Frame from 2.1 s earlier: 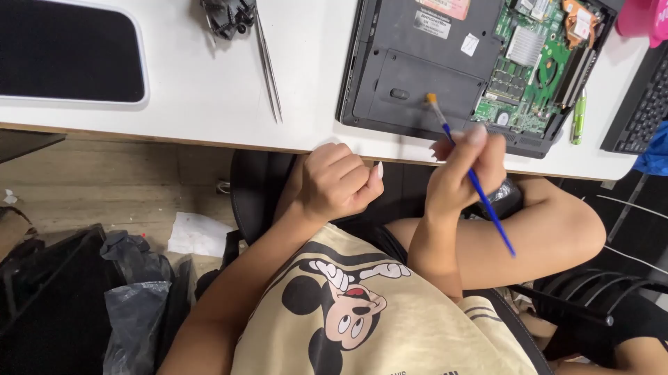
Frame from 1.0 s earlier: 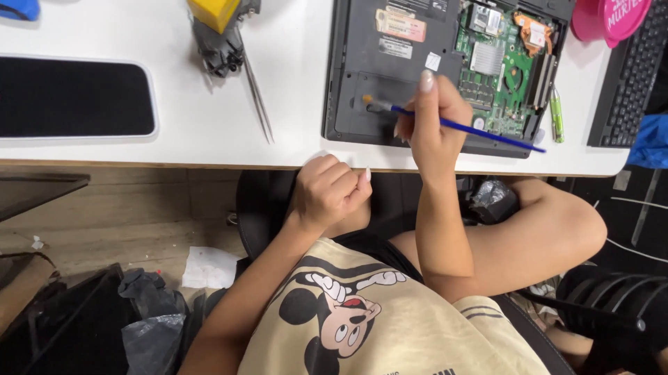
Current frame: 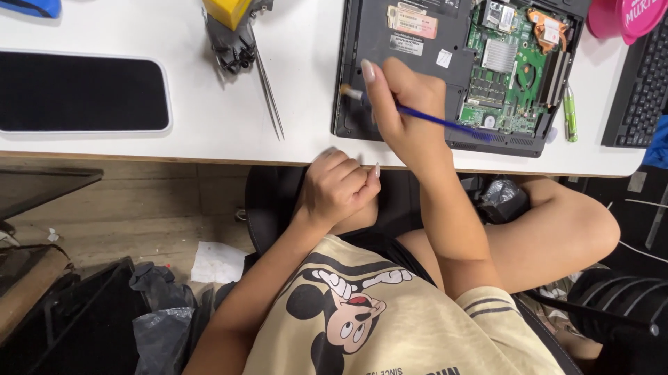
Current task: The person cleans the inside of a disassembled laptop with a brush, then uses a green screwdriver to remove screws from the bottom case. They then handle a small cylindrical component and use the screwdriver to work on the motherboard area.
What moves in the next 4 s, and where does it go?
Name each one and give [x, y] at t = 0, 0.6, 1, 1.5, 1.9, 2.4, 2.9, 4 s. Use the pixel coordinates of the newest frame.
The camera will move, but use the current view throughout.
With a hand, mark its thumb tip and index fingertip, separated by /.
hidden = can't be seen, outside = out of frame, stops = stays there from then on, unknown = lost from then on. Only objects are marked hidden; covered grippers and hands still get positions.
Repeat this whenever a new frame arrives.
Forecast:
blue-handled paintbrush: [417, 115] [467, 153] [485, 161] [573, 154] [567, 153] [556, 155] [586, 144] [571, 53]
black laptop with exposed motherboard: [457, 63] [457, 63] [457, 63] [457, 63] [473, 59] [465, 55] [435, 43] [458, 49]
left hand: [375, 161]/[358, 184] [373, 163]/[360, 183] [375, 167]/[363, 184] [450, 131]/[430, 145] unknown
right hand: [369, 64]/[377, 111] [445, 112]/[428, 139] [488, 125]/[458, 132] [592, 133]/[584, 123] [595, 137]/[582, 124] [587, 141]/[576, 127] [585, 129]/[575, 123] [576, 93]/[589, 87]

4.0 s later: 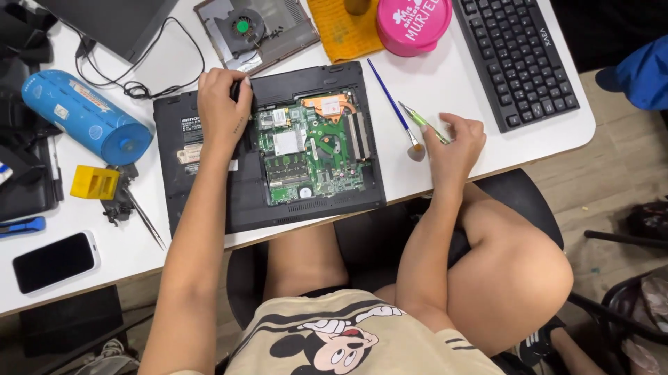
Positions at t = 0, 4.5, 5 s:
green screwdriver: [424, 124] [388, 197] [392, 200]
right hand: [425, 127]/[437, 117] [412, 209]/[404, 197] [409, 204]/[406, 195]

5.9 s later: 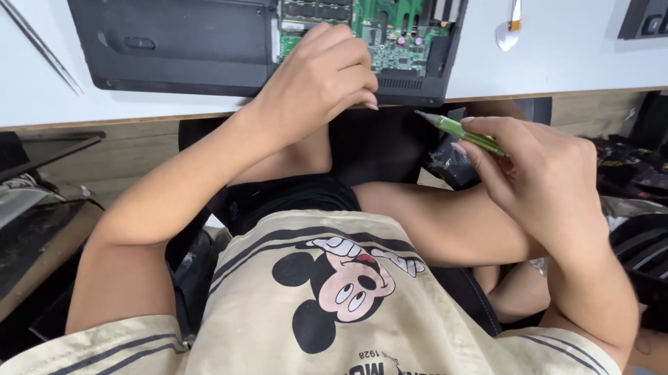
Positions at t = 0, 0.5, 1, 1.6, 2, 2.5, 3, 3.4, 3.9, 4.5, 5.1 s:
green screwdriver: [467, 133] [460, 141] [425, 140] [331, 134] [304, 155] [291, 125] [279, 109] [286, 117] [301, 111] [326, 107] [444, 155]
left hand: [385, 91]/[361, 91] [386, 99]/[368, 95] [312, 151]/[303, 147] [260, 128]/[276, 118] [256, 126]/[273, 106] [241, 119]/[268, 102] [237, 119]/[267, 101] [261, 119]/[279, 107] [258, 122]/[278, 105] [274, 129]/[275, 127] [320, 154]/[320, 149]
right hand: [464, 143]/[473, 126] [458, 150]/[468, 133] [428, 149]/[432, 131] [313, 134]/[325, 127] [292, 159]/[301, 155] [276, 123]/[293, 121] [260, 103]/[273, 96] [275, 122]/[291, 109] [333, 111]/[322, 107] [332, 118]/[343, 111] [442, 162]/[440, 143]

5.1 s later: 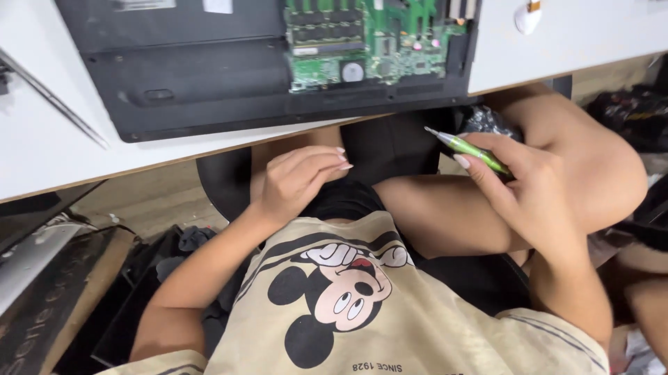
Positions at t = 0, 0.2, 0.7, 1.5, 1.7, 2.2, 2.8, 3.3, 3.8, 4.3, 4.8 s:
green screwdriver: [472, 152] [472, 153] [465, 157] [474, 155] [477, 150] [470, 151] [478, 143] [462, 124] [448, 116] [445, 118] [451, 105]
left hand: [343, 166]/[343, 161] [392, 147]/[385, 146] [399, 105]/[386, 111] [391, 100]/[391, 99] [390, 100]/[386, 101] [390, 97]/[387, 105] [390, 102]/[387, 105] [390, 102]/[384, 101] [388, 103]/[382, 101] [388, 103]/[382, 103] [366, 147]/[363, 148]
right hand: [471, 160]/[466, 139] [473, 159]/[471, 136] [461, 164]/[461, 144] [472, 166]/[473, 143] [478, 162]/[476, 136] [476, 160]/[473, 136] [478, 158]/[480, 129] [453, 134]/[453, 114] [440, 123]/[437, 107] [432, 125]/[435, 111] [438, 112]/[442, 98]

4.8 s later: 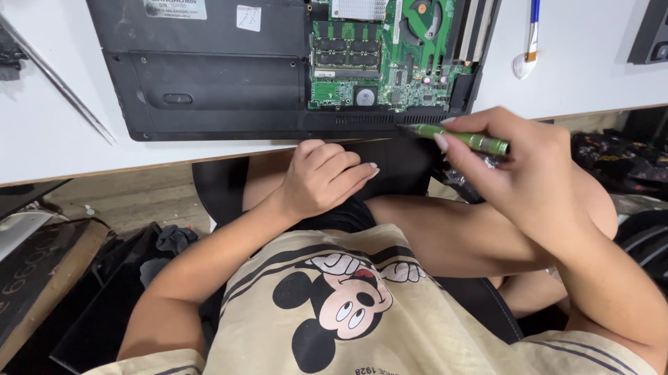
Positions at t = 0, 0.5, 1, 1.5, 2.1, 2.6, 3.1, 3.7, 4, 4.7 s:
green screwdriver: [459, 138] [418, 140] [422, 142] [417, 138] [435, 143] [438, 144] [441, 142] [450, 137] [451, 150] [436, 157]
left hand: [373, 167]/[370, 167] [350, 166]/[349, 171] [317, 154]/[324, 155] [315, 150]/[324, 148] [312, 147]/[319, 152] [307, 148]/[316, 153] [301, 147]/[314, 152] [311, 162]/[321, 168] [323, 184]/[330, 192] [299, 181]/[303, 184]
right hand: [447, 142]/[451, 130] [431, 156]/[435, 150] [423, 153]/[429, 137] [424, 138]/[451, 167] [439, 138]/[465, 145] [437, 147]/[468, 141] [445, 144]/[475, 148] [449, 140]/[454, 135] [442, 149]/[440, 143] [433, 157]/[440, 151]

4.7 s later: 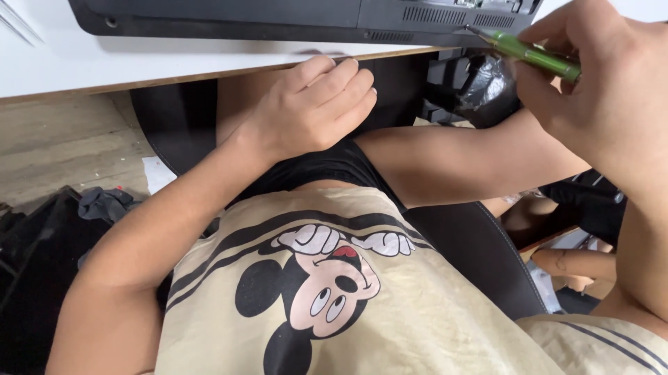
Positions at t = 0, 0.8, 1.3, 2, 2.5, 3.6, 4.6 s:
green screwdriver: [527, 53] [536, 44] [524, 47] [525, 60] [526, 61] [506, 50] [525, 56]
left hand: [367, 88]/[364, 95] [382, 109]/[365, 126] [430, 136]/[416, 145] [440, 114]/[433, 124] [449, 118]/[436, 129] [452, 100]/[446, 107] [460, 107]/[448, 105]
right hand: [520, 54]/[537, 44] [515, 43]/[528, 31] [523, 54]/[527, 40] [520, 57]/[519, 42] [528, 69]/[525, 50] [506, 63]/[531, 57] [532, 71]/[540, 52]

